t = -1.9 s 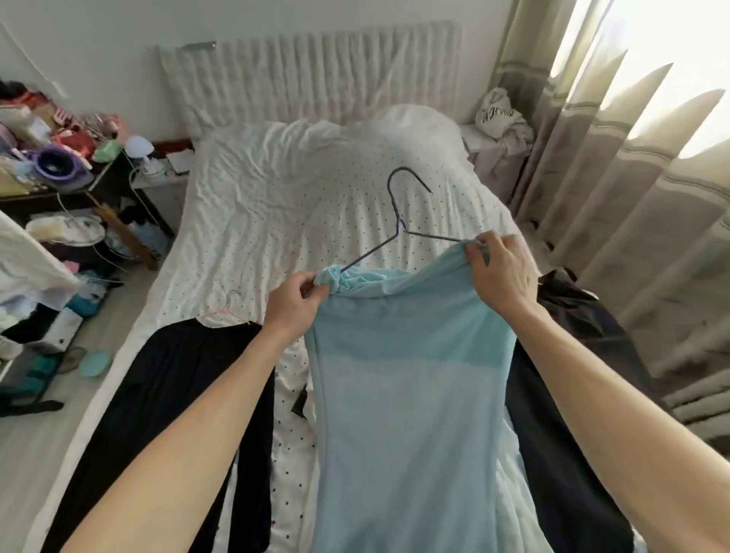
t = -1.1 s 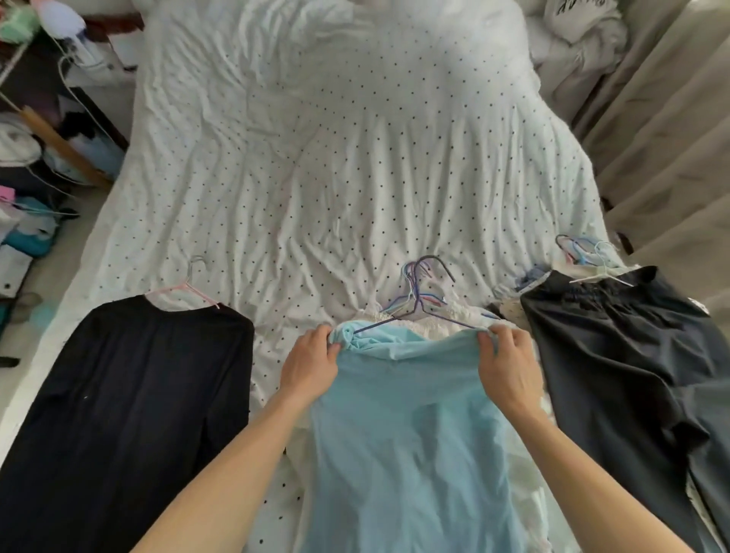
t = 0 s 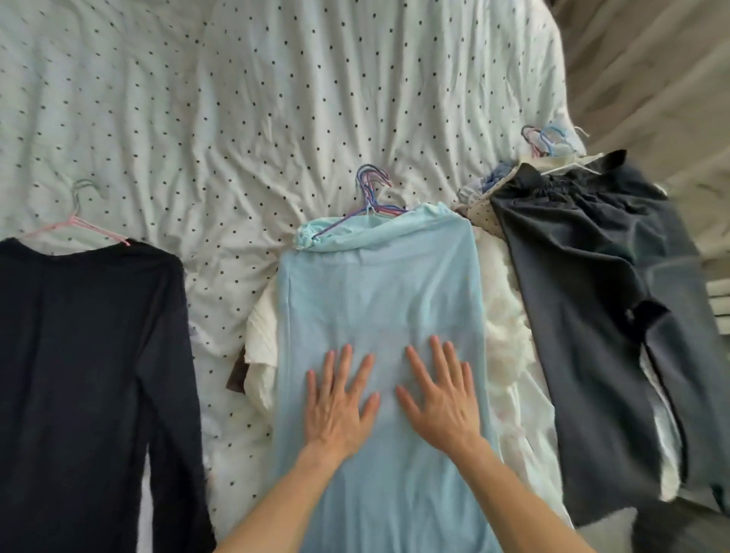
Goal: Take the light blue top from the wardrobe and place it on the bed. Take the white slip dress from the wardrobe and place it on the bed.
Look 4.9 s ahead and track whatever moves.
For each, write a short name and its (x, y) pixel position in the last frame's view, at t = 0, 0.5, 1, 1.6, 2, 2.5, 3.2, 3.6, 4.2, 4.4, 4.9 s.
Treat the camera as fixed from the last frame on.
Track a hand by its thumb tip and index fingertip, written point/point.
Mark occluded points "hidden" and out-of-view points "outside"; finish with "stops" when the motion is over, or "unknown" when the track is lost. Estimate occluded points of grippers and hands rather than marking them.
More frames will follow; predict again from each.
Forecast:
left hand: (376, 398)/(366, 359) outside/(409, 493) outside unknown
right hand: (399, 389)/(413, 351) outside outside unknown

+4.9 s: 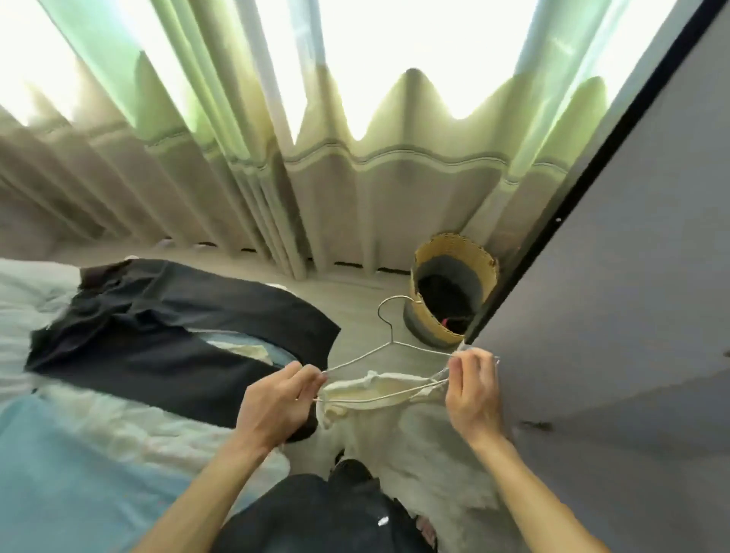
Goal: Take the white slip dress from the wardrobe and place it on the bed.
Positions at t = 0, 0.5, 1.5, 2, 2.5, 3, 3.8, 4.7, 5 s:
white slip dress on wire hanger: (399, 450) (314, 480) outside outside outside (50, 520) (91, 499) (82, 520) (82, 520)
left hand: (322, 374)/(315, 384) outside unknown
right hand: (458, 358)/(450, 367) (222, 325)/(224, 330) outside outside outside outside outside outside (71, 518)/(66, 488)

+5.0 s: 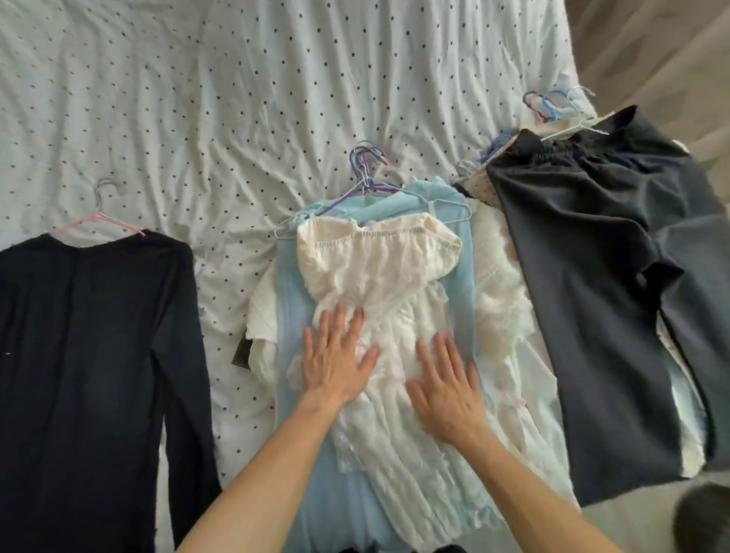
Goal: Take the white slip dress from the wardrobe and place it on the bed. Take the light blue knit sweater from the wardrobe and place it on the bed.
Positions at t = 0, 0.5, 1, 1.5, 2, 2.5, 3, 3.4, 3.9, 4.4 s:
left hand: (374, 345)/(355, 306) (390, 524)/(385, 462) outside outside unknown
right hand: (414, 379)/(426, 340) outside/(539, 539) outside unknown

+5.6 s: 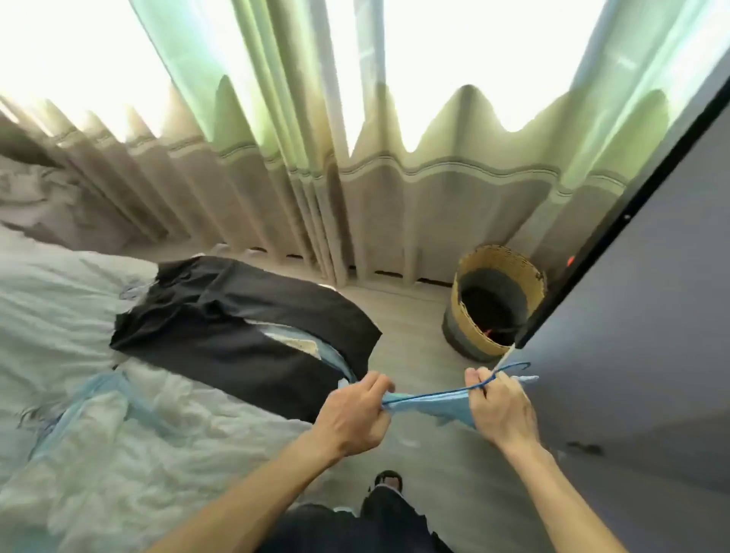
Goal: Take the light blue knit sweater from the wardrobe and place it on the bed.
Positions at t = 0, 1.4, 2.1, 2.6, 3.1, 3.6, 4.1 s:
light blue knit sweater on blue hanger: (439, 406) outside outside outside outside outside outside
right hand: (473, 371)/(475, 396) outside outside outside outside outside outside

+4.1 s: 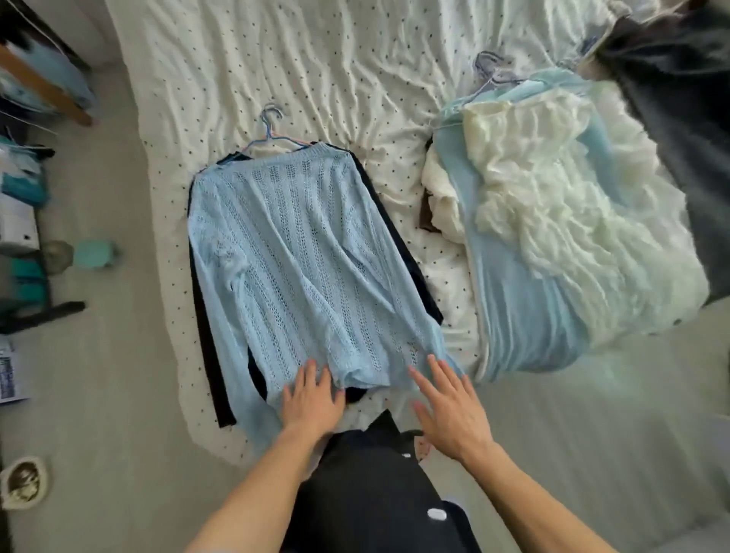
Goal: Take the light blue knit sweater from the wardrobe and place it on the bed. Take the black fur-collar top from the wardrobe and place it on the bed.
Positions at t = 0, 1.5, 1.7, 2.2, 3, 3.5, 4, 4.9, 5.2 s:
black fur-collar top on pink hanger: hidden outside outside outside outside outside outside outside (664, 529)

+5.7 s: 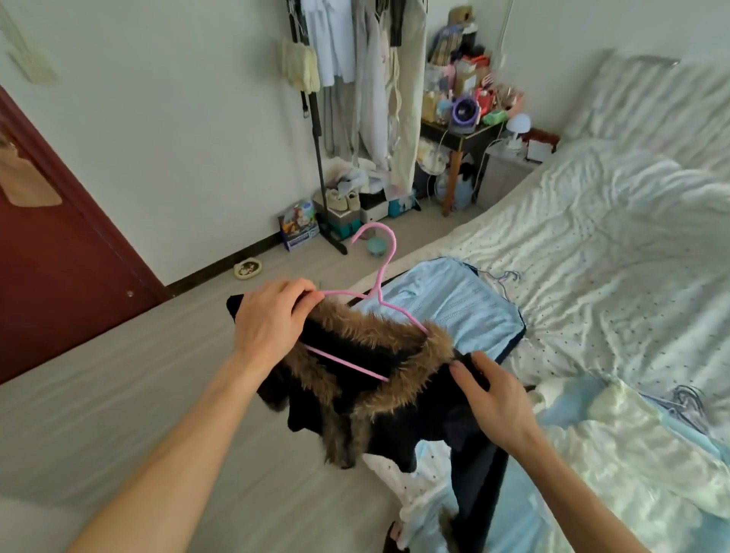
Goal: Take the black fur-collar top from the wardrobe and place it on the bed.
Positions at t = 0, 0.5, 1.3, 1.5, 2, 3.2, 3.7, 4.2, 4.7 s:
black fur-collar top on pink hanger: (376, 393) (307, 253) (315, 200) (329, 244) (408, 290) (445, 316) (432, 311) (432, 311) hidden
left hand: (317, 291)/(309, 293) (324, 185)/(320, 196) (300, 87)/(312, 101) (331, 132)/(337, 144) (439, 214)/(441, 224) (479, 271)/(481, 271) (431, 330)/(440, 321) (435, 402)/(453, 401) outside
right hand: (454, 364)/(479, 388) (325, 242)/(328, 262) (423, 164)/(431, 152) (435, 218)/(440, 218) (501, 288)/(501, 289) (521, 330)/(525, 332) (426, 366)/(436, 373) (482, 519)/(508, 526) outside

